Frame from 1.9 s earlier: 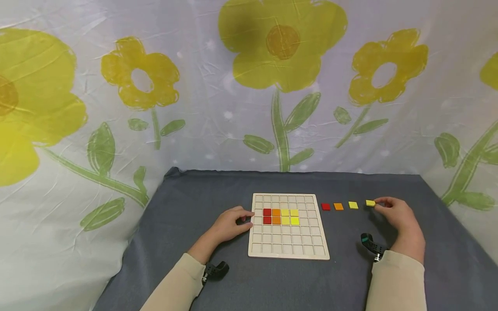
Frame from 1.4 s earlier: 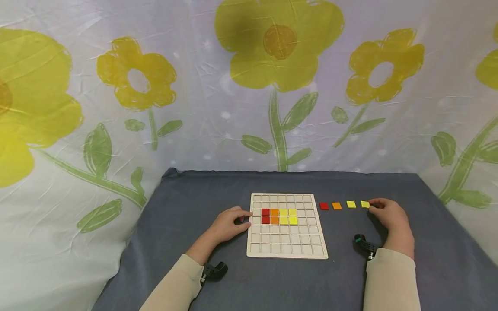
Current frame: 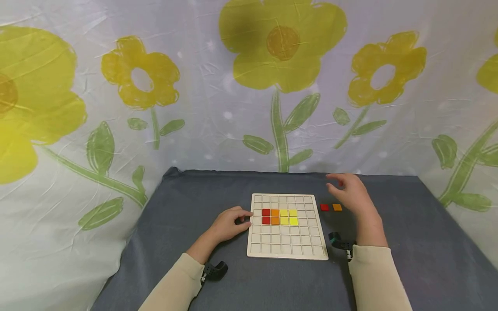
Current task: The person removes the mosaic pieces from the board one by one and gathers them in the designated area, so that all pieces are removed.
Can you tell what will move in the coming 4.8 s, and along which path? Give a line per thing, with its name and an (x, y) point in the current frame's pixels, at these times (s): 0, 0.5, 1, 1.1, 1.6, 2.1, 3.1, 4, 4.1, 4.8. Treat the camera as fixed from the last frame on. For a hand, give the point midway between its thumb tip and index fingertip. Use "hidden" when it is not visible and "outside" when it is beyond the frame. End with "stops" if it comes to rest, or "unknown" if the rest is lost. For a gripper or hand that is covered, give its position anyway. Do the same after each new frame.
red square tile: (266, 213) (266, 213) (266, 213) (266, 213) (266, 213) (265, 212) (269, 206) (297, 190) (300, 190) (325, 200)
right hand: (319, 181) (295, 186) (271, 200) (268, 204) (262, 215) (263, 214) (266, 205) (294, 191) (298, 190) (321, 199)

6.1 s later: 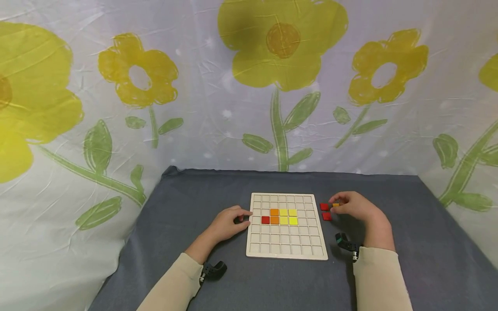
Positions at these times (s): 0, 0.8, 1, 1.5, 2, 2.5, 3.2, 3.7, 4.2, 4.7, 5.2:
orange square tile: (274, 212) (274, 212) (274, 212) (274, 212) (274, 212) (274, 211) (280, 203) (298, 191) (316, 187) (334, 195) (340, 210)
right hand: (322, 206) (295, 196) (285, 200) (273, 208) (270, 214) (269, 210) (276, 201) (294, 192) (313, 188) (329, 194) (336, 208)

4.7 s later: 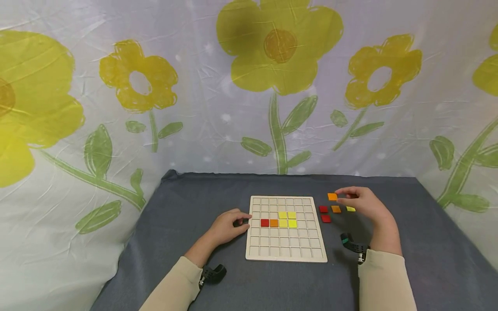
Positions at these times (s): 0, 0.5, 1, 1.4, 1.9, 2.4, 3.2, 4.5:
orange square tile: (332, 197) (338, 212) (340, 219) stops
right hand: (327, 196) (335, 210) (336, 217) (335, 213) (329, 199) (308, 194) (280, 208) (278, 213)

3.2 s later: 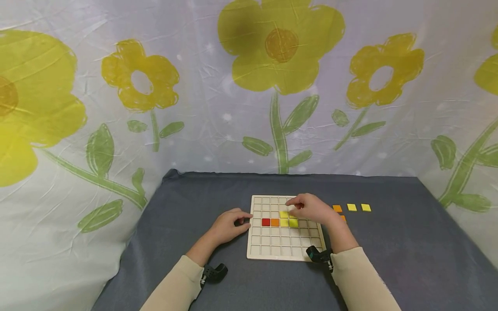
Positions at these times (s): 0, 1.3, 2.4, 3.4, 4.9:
yellow square tile: (284, 214) (284, 214) (305, 193) (345, 195) (355, 218)
right hand: (281, 208) (279, 213) (302, 193) (339, 195) (352, 211)

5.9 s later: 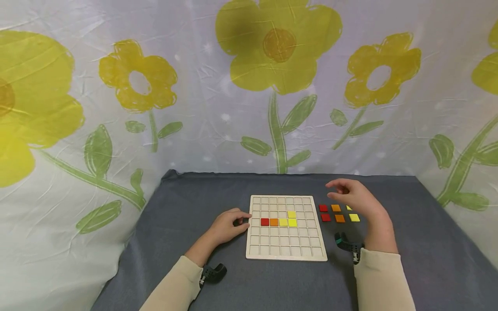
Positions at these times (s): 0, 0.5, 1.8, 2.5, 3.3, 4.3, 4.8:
yellow square tile: (292, 214) (292, 214) (291, 214) (296, 200) (324, 188) (364, 197) (368, 215)
right hand: (319, 191) (299, 198) (286, 213) (293, 199) (320, 188) (360, 196) (365, 212)

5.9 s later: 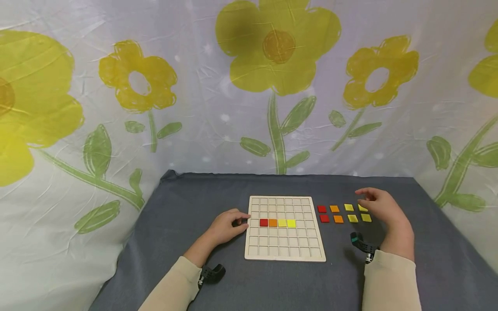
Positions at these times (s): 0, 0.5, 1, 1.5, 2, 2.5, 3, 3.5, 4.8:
red square tile: (263, 223) (263, 223) (263, 223) (263, 223) (263, 223) (264, 223) (263, 222) (262, 218) (302, 201)
right hand: (348, 197) (326, 187) (292, 190) (267, 205) (260, 218) (260, 224) (259, 223) (259, 217) (298, 201)

